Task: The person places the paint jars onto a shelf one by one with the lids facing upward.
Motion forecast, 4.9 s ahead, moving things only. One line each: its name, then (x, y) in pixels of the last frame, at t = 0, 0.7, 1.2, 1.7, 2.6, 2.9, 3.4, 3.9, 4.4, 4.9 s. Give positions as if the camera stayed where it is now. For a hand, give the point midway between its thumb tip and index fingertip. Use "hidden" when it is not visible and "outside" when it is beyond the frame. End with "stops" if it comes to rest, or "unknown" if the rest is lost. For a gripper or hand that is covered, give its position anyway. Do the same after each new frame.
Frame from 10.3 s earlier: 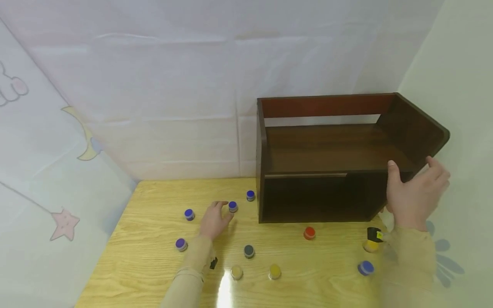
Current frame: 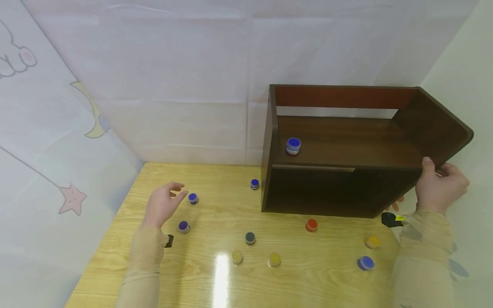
small paint jar with purple lid: (184, 227) (184, 227) (184, 227) (184, 226) (186, 228) (187, 228) (197, 225) (209, 215) (221, 207) (231, 202)
left hand: (189, 190) (187, 207) (188, 212) (194, 224) (195, 230) (196, 230) (205, 227) (217, 217) (230, 208) (240, 204)

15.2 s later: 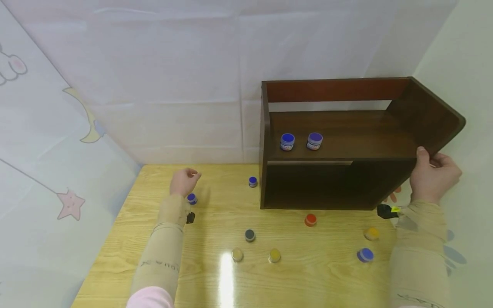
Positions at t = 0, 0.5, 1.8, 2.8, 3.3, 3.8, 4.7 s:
small paint jar with blue lid: (192, 198) (192, 198) (192, 197) (195, 203) (195, 202) (198, 199) (208, 190)
left hand: (203, 174) (203, 183) (201, 196) (204, 205) (204, 205) (207, 201) (215, 192)

